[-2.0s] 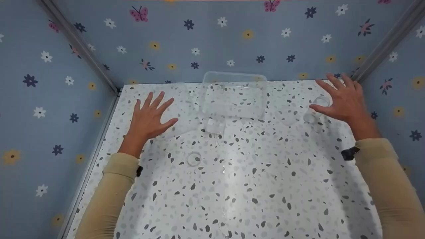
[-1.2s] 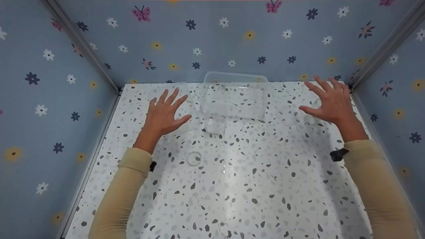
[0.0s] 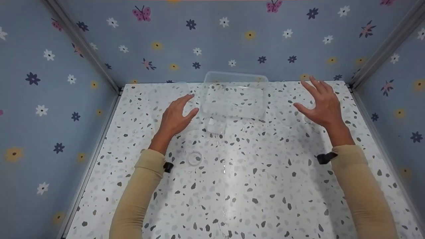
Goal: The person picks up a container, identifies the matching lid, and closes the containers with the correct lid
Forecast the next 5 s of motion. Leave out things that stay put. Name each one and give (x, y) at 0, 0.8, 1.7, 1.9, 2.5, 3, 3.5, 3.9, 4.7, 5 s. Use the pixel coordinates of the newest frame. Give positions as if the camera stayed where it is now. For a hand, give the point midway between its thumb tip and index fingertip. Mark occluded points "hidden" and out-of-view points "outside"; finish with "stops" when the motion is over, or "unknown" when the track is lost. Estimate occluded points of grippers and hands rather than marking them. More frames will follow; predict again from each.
left hand: (191, 99) (195, 101) (198, 103) (198, 104) (201, 107) (203, 110) stops

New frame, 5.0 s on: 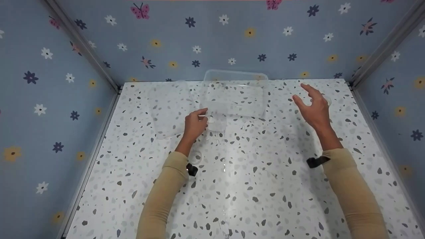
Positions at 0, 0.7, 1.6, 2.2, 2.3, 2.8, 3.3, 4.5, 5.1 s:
small clear square container: (216, 123) (217, 124) (222, 128) (228, 131) (228, 132) (231, 133) stops
left hand: (202, 110) (203, 112) (208, 117) (213, 121) (214, 121) (216, 125) (218, 129) (216, 128) (209, 123)
right hand: (292, 88) (292, 88) (290, 87) (288, 86) (288, 85) (288, 86) (287, 87) (285, 88) (282, 94)

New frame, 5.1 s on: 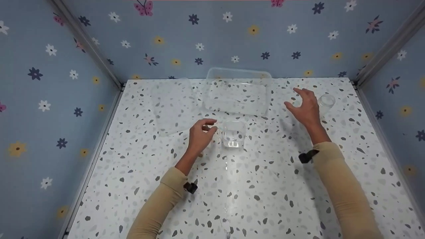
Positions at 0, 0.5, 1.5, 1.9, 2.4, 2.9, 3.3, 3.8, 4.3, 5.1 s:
small translucent square lid: (293, 115) (293, 115) (293, 115) (292, 115) (291, 114) (290, 114) (290, 113) (288, 105) (290, 98) (293, 89)
left hand: (212, 121) (210, 121) (209, 121) (209, 117) (209, 116) (209, 117) (209, 118) (206, 117) (205, 117) (199, 114)
right hand: (285, 93) (283, 103) (283, 113) (283, 113) (284, 112) (284, 112) (284, 111) (286, 101) (287, 95) (290, 87)

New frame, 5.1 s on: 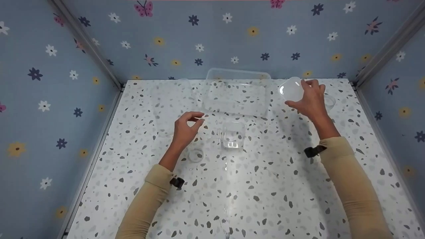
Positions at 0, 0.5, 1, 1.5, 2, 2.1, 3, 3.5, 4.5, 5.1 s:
small translucent square lid: (292, 90) (289, 91) (283, 97) (277, 100) (270, 102) (268, 103) (254, 109) (247, 112) (242, 115) (242, 114)
left hand: (199, 114) (197, 112) (195, 110) (200, 109) (210, 107) (212, 107) (225, 105) (229, 108) (224, 112) (225, 112)
right hand: (289, 88) (287, 89) (281, 94) (275, 97) (267, 99) (265, 100) (251, 107) (244, 110) (251, 107) (255, 104)

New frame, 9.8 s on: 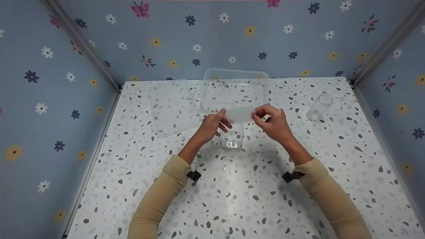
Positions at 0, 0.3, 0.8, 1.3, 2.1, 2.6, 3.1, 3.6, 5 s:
right hand: (248, 113) (246, 113) (246, 113) (246, 112) (243, 111) (243, 114) (244, 113) (244, 115) (241, 120)

